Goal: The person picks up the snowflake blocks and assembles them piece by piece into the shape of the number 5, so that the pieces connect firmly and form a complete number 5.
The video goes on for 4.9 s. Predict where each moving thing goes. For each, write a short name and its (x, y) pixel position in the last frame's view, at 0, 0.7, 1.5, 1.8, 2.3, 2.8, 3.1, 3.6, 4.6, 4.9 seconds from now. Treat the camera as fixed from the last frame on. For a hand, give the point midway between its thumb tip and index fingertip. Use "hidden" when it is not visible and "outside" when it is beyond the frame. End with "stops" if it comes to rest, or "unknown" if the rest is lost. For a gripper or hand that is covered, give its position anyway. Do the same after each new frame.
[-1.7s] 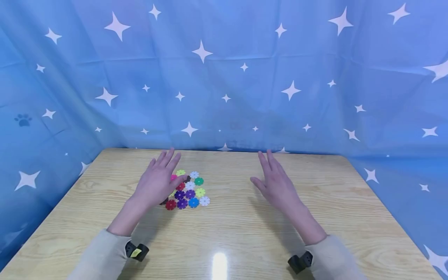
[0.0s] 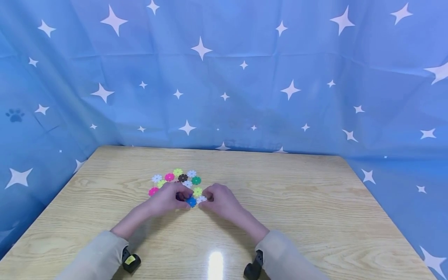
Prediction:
white snowflake block: (202, 200) (207, 201) (219, 197) (221, 197) (221, 195) (224, 193) (225, 194) (227, 194) stops
blue snowflake block: (191, 201) (193, 202) (202, 200) (207, 199) (214, 196) (217, 193) (219, 194) (220, 193) (222, 193) (224, 192)
left hand: (197, 201) (197, 203) (206, 201) (210, 200) (217, 198) (220, 194) (221, 195) (222, 195) stops
right hand: (209, 204) (213, 201) (227, 195) (228, 195) (229, 193) (232, 193) (233, 194) (235, 193) stops

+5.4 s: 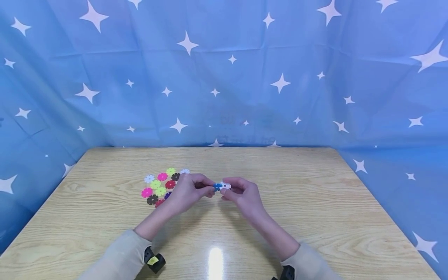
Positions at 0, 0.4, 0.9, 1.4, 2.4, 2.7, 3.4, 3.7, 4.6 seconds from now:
purple snowflake block: hidden hidden (174, 206) (175, 204) (180, 204) (190, 201) (209, 192) stops
left hand: (221, 189) (219, 190) (190, 198) (182, 206) (189, 208) (197, 201) (216, 191) stops

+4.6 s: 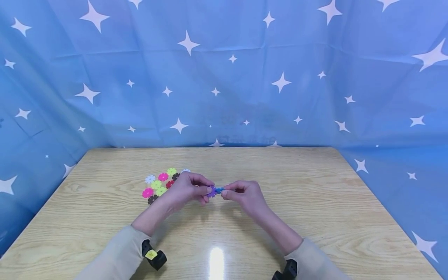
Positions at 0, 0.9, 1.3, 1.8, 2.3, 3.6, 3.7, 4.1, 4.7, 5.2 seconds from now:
white snowflake block: hidden hidden hidden (232, 185) (232, 188) (236, 191) stops
yellow snowflake block: hidden hidden hidden hidden hidden (192, 190) (192, 190) (197, 191) (206, 192) (207, 193)
left hand: (218, 188) (218, 183) (218, 182) (219, 183) (212, 183) (199, 193) (200, 192) (203, 191) (209, 191) (211, 193)

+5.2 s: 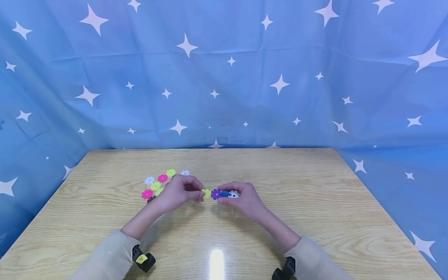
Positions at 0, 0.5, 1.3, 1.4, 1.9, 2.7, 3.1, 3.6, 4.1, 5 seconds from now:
purple snowflake block: hidden hidden hidden hidden hidden (181, 194) (182, 197) (190, 198) (202, 198) (204, 199)
left hand: (210, 194) (210, 197) (211, 197) (212, 198) (201, 197) (188, 196) (190, 198) (197, 195) (206, 195) (210, 195)

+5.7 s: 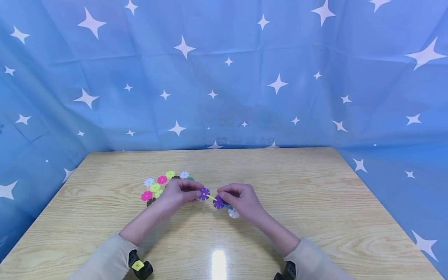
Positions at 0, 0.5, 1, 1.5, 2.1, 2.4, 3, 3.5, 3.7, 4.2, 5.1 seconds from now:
white snowflake block: (234, 212) (225, 229) (223, 232) (226, 229) (225, 227) (225, 227) (224, 225) (221, 227) (221, 229) (218, 231) (217, 230)
blue snowflake block: (227, 207) (221, 222) (219, 224) (223, 221) (224, 220) (224, 218) (223, 217) (221, 219) (220, 220) (218, 223) (216, 222)
purple snowflake block: (219, 202) (215, 212) (215, 215) (220, 211) (221, 209) (222, 208) (222, 206) (220, 208) (219, 209) (216, 212) (215, 211)
yellow snowflake block: (211, 198) (211, 204) (211, 205) (218, 202) (220, 200) (221, 200) (222, 197) (220, 199) (218, 200) (217, 202) (214, 201)
purple snowflake block: (204, 194) (206, 197) (207, 198) (214, 194) (216, 192) (218, 191) (220, 189) (218, 190) (216, 192) (214, 193) (212, 192)
dark purple snowflake block: hidden hidden hidden (168, 199) (168, 198) (170, 201) (182, 203) (199, 199) (204, 196) (208, 194) (206, 193)
left hand: (207, 191) (209, 192) (207, 192) (182, 190) (176, 199) (179, 201) (186, 203) (202, 200) (207, 198) stops
right hand: (224, 193) (216, 198) (215, 197) (223, 193) (223, 190) (226, 190) (228, 187) (226, 188) (224, 190) (222, 192) (220, 191)

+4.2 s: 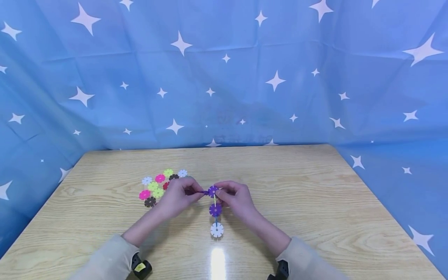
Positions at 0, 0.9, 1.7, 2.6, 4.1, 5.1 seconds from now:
yellow snowflake block: (215, 200) (212, 199) (214, 204) (217, 203) (218, 204) (219, 210)
red snowflake block: hidden hidden hidden (158, 207) (192, 200) (200, 199)
left hand: (208, 195) (207, 194) (207, 195) (165, 209) (197, 199) (206, 196)
right hand: (221, 190) (218, 189) (213, 194) (217, 194) (218, 193) (217, 200)

